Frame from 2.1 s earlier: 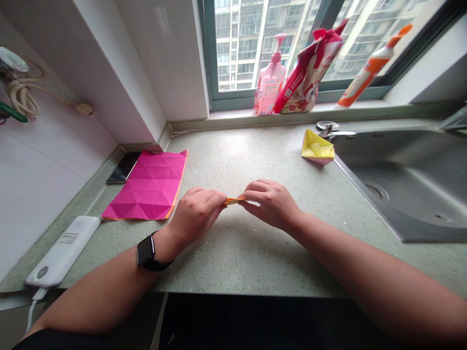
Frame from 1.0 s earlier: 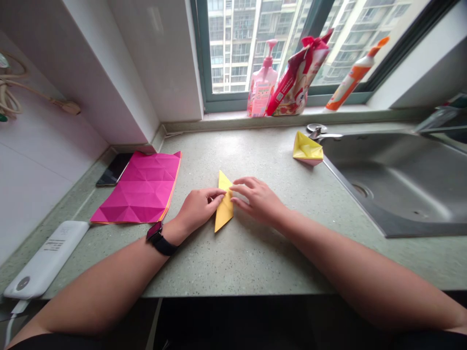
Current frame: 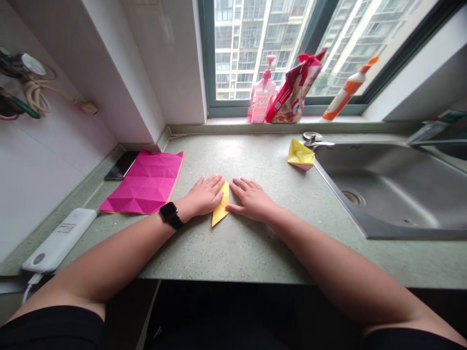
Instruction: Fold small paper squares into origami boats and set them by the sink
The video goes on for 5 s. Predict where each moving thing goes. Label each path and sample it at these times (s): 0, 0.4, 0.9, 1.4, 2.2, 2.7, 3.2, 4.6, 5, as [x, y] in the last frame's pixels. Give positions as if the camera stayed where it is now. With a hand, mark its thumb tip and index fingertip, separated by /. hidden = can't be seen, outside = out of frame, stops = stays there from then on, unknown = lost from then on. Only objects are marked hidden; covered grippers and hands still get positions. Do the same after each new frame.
orange paper boat: [221, 204] [221, 205] [222, 201] [222, 203] [221, 203] [222, 200] [226, 198] [232, 196] [234, 196]
left hand: [222, 194]/[225, 182] [224, 189]/[225, 176] [234, 206]/[231, 183] [235, 214]/[231, 182] [224, 187]/[229, 174] [217, 189]/[221, 176] [225, 203]/[232, 194] [214, 200]/[226, 201] [218, 200]/[227, 204]
right hand: [225, 209]/[228, 185] [225, 207]/[222, 193] [234, 189]/[230, 188] [229, 199]/[225, 201] [228, 206]/[226, 202] [229, 202]/[228, 203] [231, 196]/[227, 181] [231, 191]/[232, 196] [231, 191]/[234, 195]

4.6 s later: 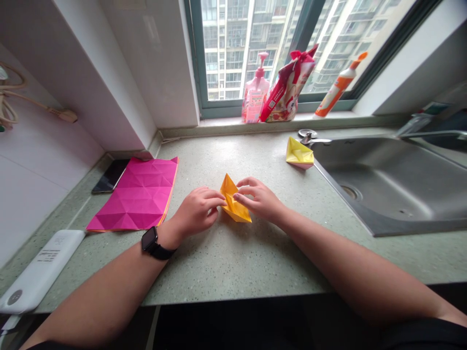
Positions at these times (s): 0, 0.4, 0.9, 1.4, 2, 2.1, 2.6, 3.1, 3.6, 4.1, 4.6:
orange paper boat: [233, 202] [236, 202] [239, 200] [239, 196] [260, 164] [286, 145] [331, 141] [327, 143] [331, 146] [333, 139] [317, 146]
left hand: [215, 207]/[228, 209] [219, 208]/[230, 212] [212, 200]/[224, 200] [222, 206]/[234, 197] [221, 202]/[229, 194] [222, 201]/[228, 196] [237, 197]/[240, 194] [292, 169]/[299, 156] [298, 164]/[300, 167] [301, 163]/[303, 170] [304, 162]/[304, 165]
right hand: [232, 197]/[233, 202] [233, 197]/[235, 200] [237, 193]/[241, 198] [237, 193]/[243, 197] [265, 160]/[263, 166] [298, 141]/[290, 149] [351, 133]/[336, 141] [347, 136]/[332, 145] [351, 138]/[336, 149] [335, 130]/[337, 137] [316, 137]/[320, 142]

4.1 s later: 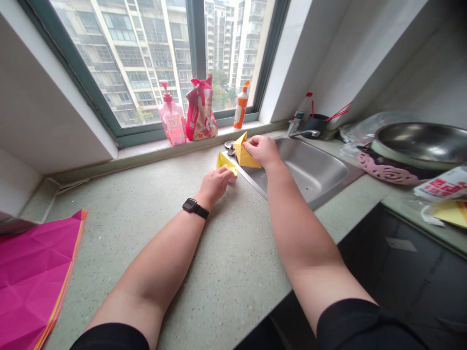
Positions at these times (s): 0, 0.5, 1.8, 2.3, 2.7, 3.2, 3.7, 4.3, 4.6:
orange paper boat: [244, 153] [236, 160] [235, 163] [237, 164] [237, 164] [232, 165] [227, 166] stops
yellow and pale pink paper boat: [226, 164] [224, 163] [222, 162] [225, 162] [224, 163] [228, 171] [231, 178] stops
right hand: [242, 145]/[246, 151] [232, 153]/[236, 157] [232, 156]/[233, 158] [234, 157]/[234, 159] [234, 157]/[236, 160] [231, 165]/[233, 167] [229, 168]/[231, 168] stops

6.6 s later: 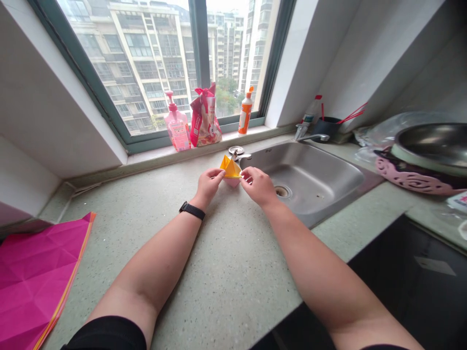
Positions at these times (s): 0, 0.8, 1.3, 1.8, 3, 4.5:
orange paper boat: [231, 168] [201, 184] [211, 183] stops
yellow and pale pink paper boat: [233, 181] [225, 174] [229, 173] [227, 174] stops
left hand: [227, 171]/[225, 173] [194, 192]/[196, 193] [208, 194]/[211, 194] [207, 194]/[210, 193] outside/[37, 318] outside/[33, 344]
right hand: [242, 180]/[240, 178] [235, 184]/[230, 181] [237, 182]/[238, 183] [236, 184]/[236, 181] [80, 293]/[67, 301] [79, 337]/[43, 346]

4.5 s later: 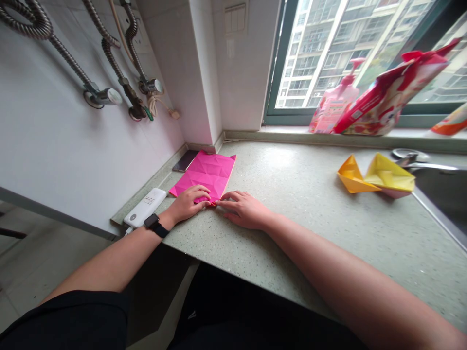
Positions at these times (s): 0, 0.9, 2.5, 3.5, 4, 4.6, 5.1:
magenta paper square: [205, 176] [206, 176] [266, 195] [275, 197] stops
left hand: [209, 203]/[210, 203] [208, 201]/[211, 201] [313, 239]/[314, 238] [294, 283]/[321, 258] stops
right hand: [224, 216]/[213, 207] [224, 215]/[214, 209] [273, 172]/[269, 170] [255, 209]/[244, 196] [250, 184]/[246, 169] [269, 182]/[261, 175] [261, 192]/[255, 179]

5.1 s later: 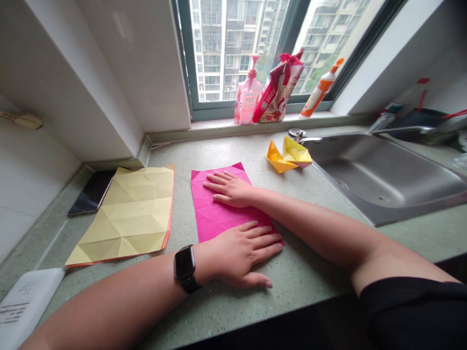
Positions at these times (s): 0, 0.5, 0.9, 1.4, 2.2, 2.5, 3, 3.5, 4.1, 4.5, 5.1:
magenta paper square: [228, 205] [229, 206] [226, 207] [229, 207] [232, 207] [238, 204] [241, 206] [234, 201] [227, 198] stops
left hand: [275, 291]/[285, 248] [273, 290]/[284, 249] [277, 299]/[286, 256] [243, 229]/[246, 206] [247, 271]/[256, 230] [225, 263]/[229, 242] [214, 233]/[217, 236] [198, 199]/[187, 200] [193, 201]/[190, 182] [220, 214]/[222, 196] [225, 217]/[223, 200]
right hand: [212, 199]/[202, 185] [221, 171]/[214, 160] [219, 201]/[209, 192] [226, 187]/[217, 188] [225, 189]/[218, 187] [230, 183]/[224, 179] [234, 176]/[228, 180] unknown

